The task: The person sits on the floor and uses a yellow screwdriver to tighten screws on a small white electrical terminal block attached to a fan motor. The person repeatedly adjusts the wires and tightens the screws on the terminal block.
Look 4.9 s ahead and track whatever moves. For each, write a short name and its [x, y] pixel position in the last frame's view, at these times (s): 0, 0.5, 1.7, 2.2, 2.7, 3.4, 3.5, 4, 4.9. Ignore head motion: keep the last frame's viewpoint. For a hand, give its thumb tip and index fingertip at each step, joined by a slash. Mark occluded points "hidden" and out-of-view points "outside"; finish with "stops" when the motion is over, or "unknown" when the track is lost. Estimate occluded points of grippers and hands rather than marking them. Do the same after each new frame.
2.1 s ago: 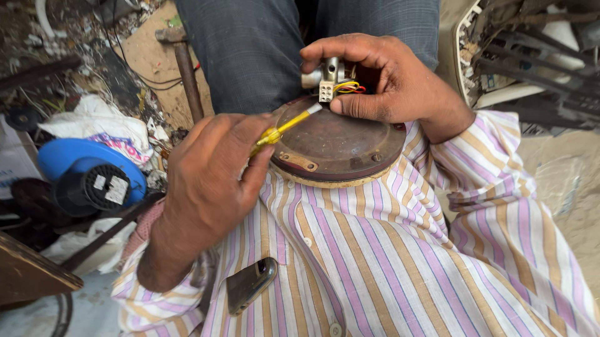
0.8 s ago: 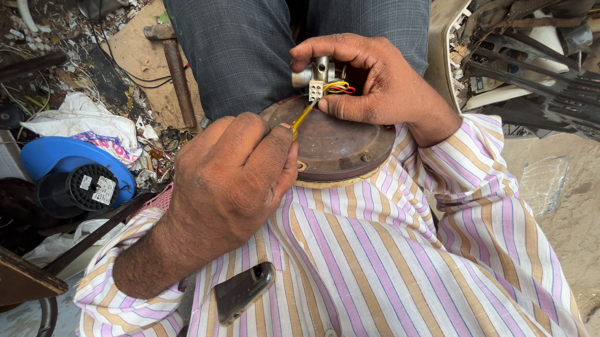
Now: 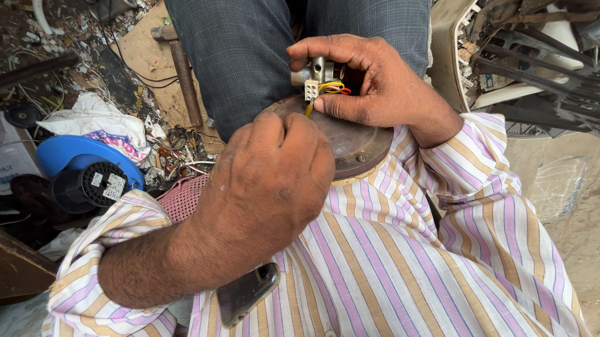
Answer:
yellow screwdriver: [307, 112] [307, 114] [351, 108] [338, 111] [315, 115] [287, 95] [288, 92] [286, 87] [277, 109]
round brown fan motor with white terminal block: [339, 139] [340, 139] [346, 142] [342, 145] [338, 142] [333, 143] [333, 143] [332, 142] [323, 143]
left hand: [302, 152]/[306, 136] [293, 143]/[298, 122] [346, 108]/[344, 101] [339, 108]/[337, 102] [327, 115]/[320, 105] [305, 101]/[297, 78] [309, 99]/[302, 76] [308, 98]/[302, 80] [268, 118]/[269, 104]
right hand: [314, 110]/[297, 60] [317, 107]/[297, 51] [371, 85]/[388, 50] [352, 111]/[362, 79] [341, 125]/[340, 102] [347, 103]/[351, 98] [345, 102]/[347, 95] [342, 102]/[347, 96] [337, 104]/[342, 95]

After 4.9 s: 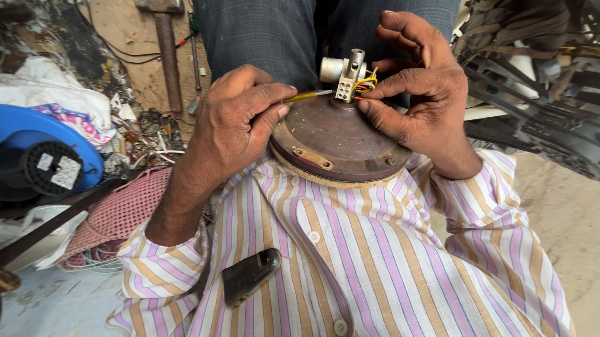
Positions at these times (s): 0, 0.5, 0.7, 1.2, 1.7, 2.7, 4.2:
yellow screwdriver: [295, 97] [300, 96] [301, 95] [304, 90] [303, 91] hidden [321, 81]
round brown fan motor with white terminal block: [339, 139] [339, 136] [339, 136] [339, 131] [340, 133] [351, 105] [346, 113]
right hand: [360, 101]/[366, 92] [358, 99]/[362, 88] [358, 97]/[362, 88] [357, 98]/[359, 81] [355, 97]/[358, 82] [370, 68]/[370, 55] [354, 70]/[357, 57]

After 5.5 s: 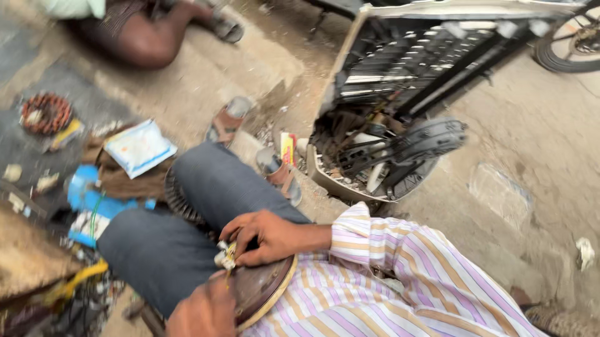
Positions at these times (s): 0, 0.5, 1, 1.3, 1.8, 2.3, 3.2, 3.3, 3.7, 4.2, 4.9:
yellow screwdriver: [228, 273] [224, 279] [221, 286] [218, 291] [218, 287] [218, 283] [176, 315] [178, 316] [158, 320] outside outside
round brown fan motor with white terminal block: [260, 286] [250, 273] [248, 289] [255, 288] [254, 292] [258, 287] [236, 301] [234, 302] [231, 305] [237, 307] [253, 295]
right hand: [242, 262]/[235, 259] [234, 255]/[231, 250] [233, 266]/[230, 262] [233, 266]/[228, 261] [236, 275]/[228, 268] [235, 270]/[229, 264] [238, 277]/[228, 268] [236, 277]/[228, 268] [221, 270]/[211, 249] [217, 276]/[203, 271] [215, 259]/[201, 241]

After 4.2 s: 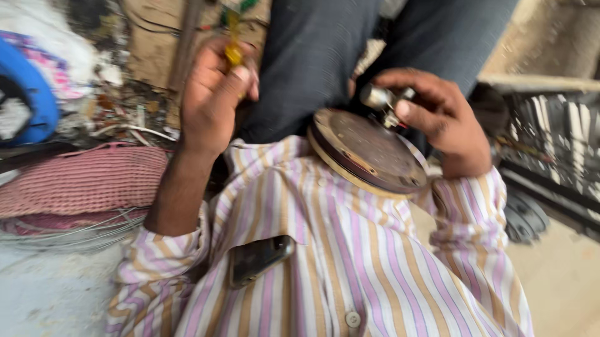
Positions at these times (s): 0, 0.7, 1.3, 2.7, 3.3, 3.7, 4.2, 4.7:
yellow screwdriver: [233, 49] [146, 74] [245, 104] [230, 66] [238, 128] [219, 96] [189, 63] [243, 53]
round brown fan motor with white terminal block: [367, 150] [385, 159] [417, 157] [360, 164] [377, 160] [377, 140] [389, 164] [442, 175]
left hand: [251, 69]/[256, 49] [166, 59]/[166, 64] [248, 108]/[243, 99] [265, 71]/[267, 72] [230, 129]/[232, 119] [230, 91]/[223, 92] [207, 47]/[213, 49] [254, 53]/[247, 52]
right hand: [396, 109]/[381, 83] [425, 97]/[425, 58] [445, 60]/[448, 45] [302, 113]/[301, 60] [397, 79]/[402, 48] [386, 76]/[381, 60] [390, 84]/[383, 81] [483, 94]/[471, 94]

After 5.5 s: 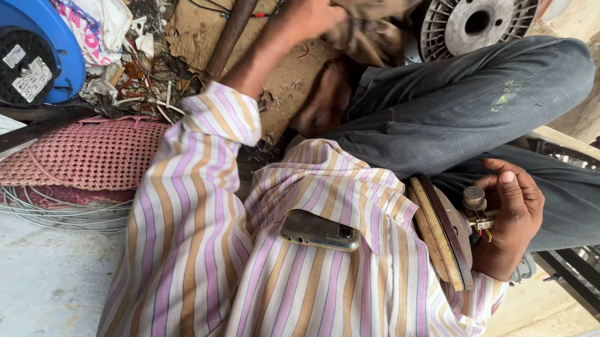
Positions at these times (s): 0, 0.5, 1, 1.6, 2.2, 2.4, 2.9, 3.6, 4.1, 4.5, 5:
yellow screwdriver: [309, 35] [331, 33] outside [436, 103] [502, 191] [491, 189] [511, 190] [514, 180] [514, 176] stops
round brown fan motor with white terminal block: [442, 231] [438, 226] [426, 210] [441, 209] [446, 204] [448, 205] [445, 206] [442, 209] [445, 214] [447, 216] [442, 212]
small dark brown terminal block: hidden hidden [328, 2] [506, 182] [497, 175] [498, 176] [484, 169] [482, 163] stops
crumpled brown cloth: [370, 33] [341, 26] outside hidden hidden hidden hidden hidden hidden hidden hidden
left hand: [339, 10]/[334, 5] [323, 43]/[319, 31] [330, 2]/outside [443, 160]/[475, 122] [475, 204]/[501, 184] [465, 205]/[488, 182] [497, 208]/[497, 189] [502, 189]/[487, 182] [492, 179]/[484, 174] [491, 182]/[489, 172] [496, 178]/[489, 172]
right hand: [509, 171]/[491, 166] [506, 165]/[493, 156] [530, 135]/[550, 124] [486, 172]/[498, 148] [482, 167]/[490, 147] [483, 166]/[493, 148] [477, 159]/[488, 141] [474, 159]/[487, 141] stops

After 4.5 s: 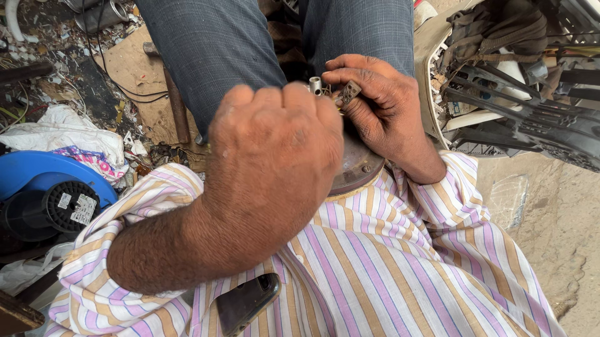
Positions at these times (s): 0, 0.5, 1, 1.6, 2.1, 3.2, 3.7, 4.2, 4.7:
yellow screwdriver: [335, 101] [335, 99] [333, 99] [343, 119] [345, 112] [341, 120] [291, 151] [301, 154] [303, 150]
round brown fan motor with white terminal block: [352, 161] [349, 160] [344, 157] [338, 155] [331, 155] [326, 158] [331, 156] [335, 157] [337, 155]
small dark brown terminal block: [349, 93] [348, 90] [346, 91] [353, 83] [353, 84] [353, 78] [351, 87] [343, 96] [343, 96]
left hand: [319, 121]/[308, 116] [315, 117]/[305, 117] [317, 117]/[302, 113] [342, 91]/[340, 84] [333, 85]/[334, 77] [336, 87]/[331, 82] [309, 129]/[303, 125] [313, 128]/[305, 125] [309, 126]/[307, 120]
right hand: [338, 94]/[329, 73] [340, 93]/[329, 73] [339, 92]/[328, 73] [338, 90]/[329, 71] [333, 94]/[331, 71] [334, 86]/[332, 64] [332, 99]/[326, 85] [326, 107]/[322, 91] [325, 102]/[323, 87]

